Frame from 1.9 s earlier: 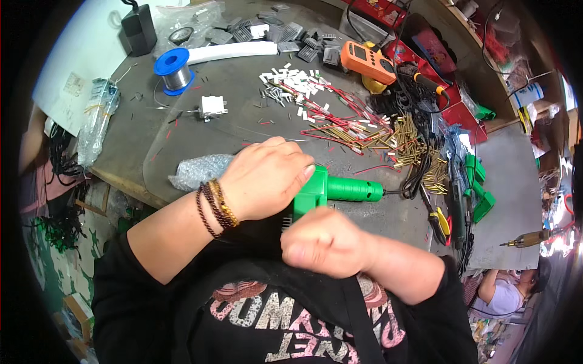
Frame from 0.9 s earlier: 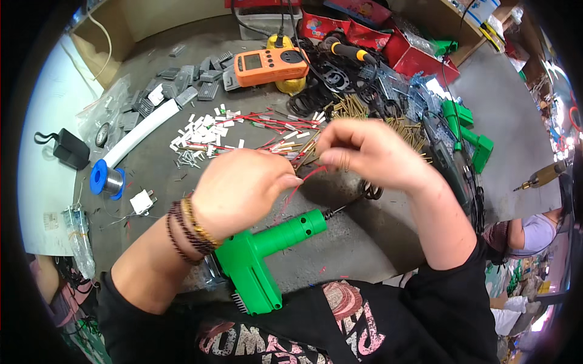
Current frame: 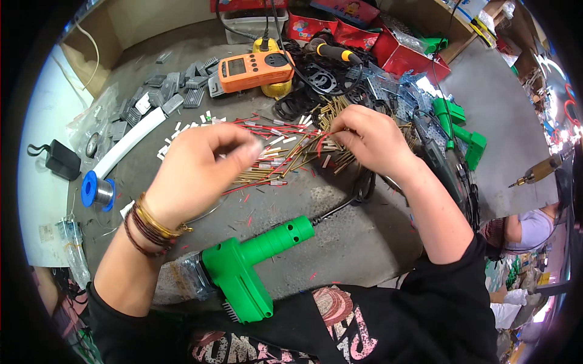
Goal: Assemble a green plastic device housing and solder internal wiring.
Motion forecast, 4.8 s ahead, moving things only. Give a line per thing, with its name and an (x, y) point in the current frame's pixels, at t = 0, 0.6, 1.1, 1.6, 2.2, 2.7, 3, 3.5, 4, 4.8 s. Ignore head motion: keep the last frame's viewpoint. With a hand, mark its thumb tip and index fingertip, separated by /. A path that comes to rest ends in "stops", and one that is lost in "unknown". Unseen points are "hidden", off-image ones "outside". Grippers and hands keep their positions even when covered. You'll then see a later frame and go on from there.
bunch of red LED wires: (264, 150) (186, 165) (179, 158) (213, 129) (171, 128) (154, 134) (173, 143) (162, 148) (170, 145) (166, 143)
left hand: (254, 152)/(249, 150) (172, 162)/(203, 166) (162, 155)/(180, 164) (205, 111)/(220, 111) (150, 109)/(151, 115) (127, 119)/(144, 137) (150, 126)/(154, 162) (150, 129)/(175, 133) (147, 120)/(169, 123) (138, 124)/(164, 113)
right hand: (338, 137)/(337, 132) (269, 132)/(284, 122) (274, 122)/(282, 121) (280, 145)/(285, 143) (274, 132)/(283, 131) (166, 132)/(168, 116) (153, 92)/(155, 100) (181, 63)/(188, 40) (161, 147)/(162, 84) (192, 131)/(195, 130)

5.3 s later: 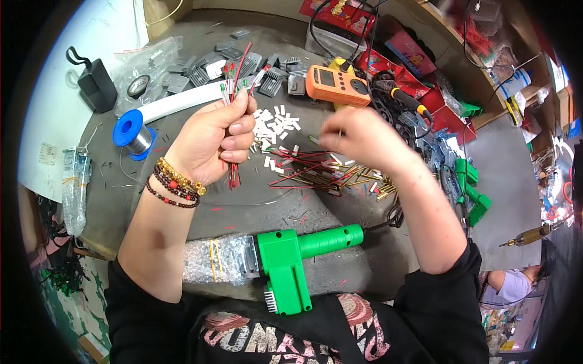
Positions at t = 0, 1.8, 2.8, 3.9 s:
bunch of red LED wires: (232, 118) (261, 134) (259, 128) (238, 114)
left hand: (241, 92)/(253, 107) (288, 127)/(285, 131) (288, 112)/(292, 115) (249, 97)/(258, 109)
right hand: (327, 142)/(325, 131) (321, 138)/(316, 125) (298, 124)/(289, 119) (340, 157)/(341, 151)

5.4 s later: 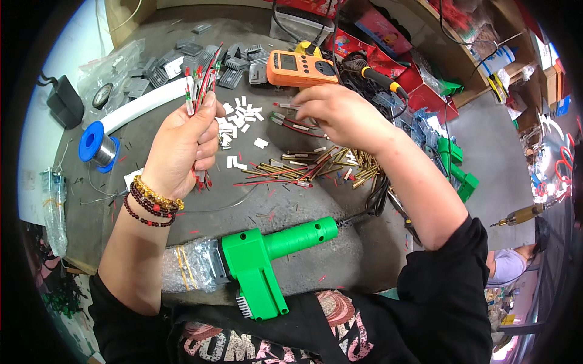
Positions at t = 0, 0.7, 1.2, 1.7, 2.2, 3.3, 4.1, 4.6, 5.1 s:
bunch of red LED wires: (198, 114) (200, 108) (200, 114) (204, 113) (209, 116) (226, 133) (219, 128) (214, 125) (178, 121)
left hand: (211, 96)/(218, 112) (212, 96)/(219, 113) (216, 96)/(219, 115) (219, 95)/(222, 116) (224, 102)/(238, 117) (238, 117)/(271, 144) (227, 109)/(248, 118) (223, 99)/(243, 98) (181, 83)/(186, 94)
right hand: (316, 122)/(304, 116) (327, 99)/(320, 91) (291, 177)/(291, 164) (302, 160)/(306, 154) (283, 102)/(282, 97) (270, 101)/(269, 97) (321, 98)/(321, 86) (275, 157)/(271, 135) outside

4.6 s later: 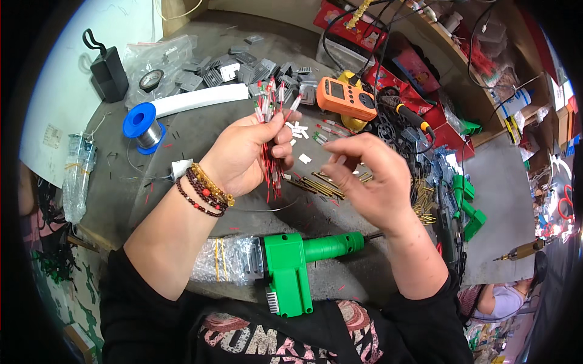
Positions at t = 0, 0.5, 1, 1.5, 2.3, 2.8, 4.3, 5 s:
bunch of red LED wires: (270, 135) (238, 124) (240, 129) (242, 126) (295, 160) (288, 144) (309, 163) (309, 162)
left hand: (282, 114)/(298, 116) (246, 90)/(249, 102) (235, 86)/(272, 84) (254, 105)/(295, 85) (311, 166)/(312, 167) (323, 159)/(319, 160) (323, 170)/(323, 160) (327, 180)/(322, 174)
right hand: (324, 172)/(327, 153) outside (310, 163)/(296, 165) (305, 145)/(298, 150) (343, 149)/(339, 148) (377, 164)/(368, 145) (377, 156)/(376, 145) (364, 175)/(369, 155)

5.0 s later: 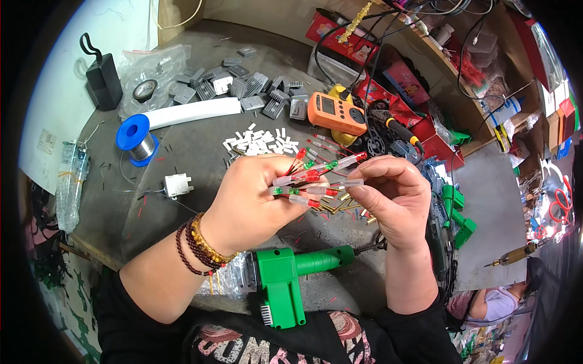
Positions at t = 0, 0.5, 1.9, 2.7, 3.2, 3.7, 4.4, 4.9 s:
bunch of red LED wires: (302, 180) (301, 174) (303, 160) (61, 282) hidden hidden hidden hidden
left hand: (319, 198)/(315, 192) (326, 201)/(322, 192) (319, 185)/(315, 171) (51, 256)/(63, 272) unknown
right hand: (356, 193)/(361, 174) (356, 200)/(365, 176) (387, 175)/(397, 175) (261, 290)/(253, 292) (312, 265)/(305, 262) (354, 261)/(358, 252) (299, 217)/(298, 203) (281, 191)/(276, 178)

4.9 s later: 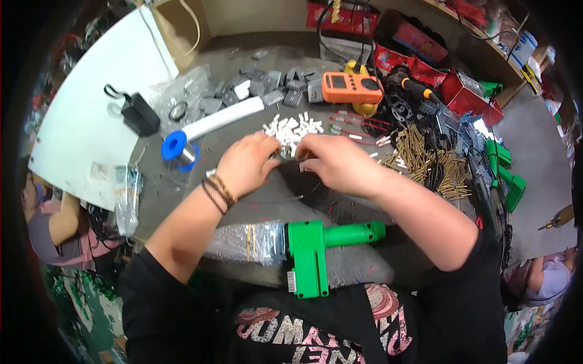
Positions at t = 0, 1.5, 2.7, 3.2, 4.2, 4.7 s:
black electric screwdriver: (486, 187) (486, 187) (486, 187) (486, 187) (512, 185) (456, 239)
left hand: (274, 161)/(272, 152) (294, 302)/(299, 301) (256, 153)/(250, 148) (256, 147)/(254, 141) (352, 246)/(368, 220) (352, 246)/(365, 218)
right hand: (309, 165)/(303, 156) (315, 219)/(316, 211) (301, 181)/(302, 175) (373, 243)/(379, 234) (503, 193)/(512, 184) (454, 263)/(465, 200)

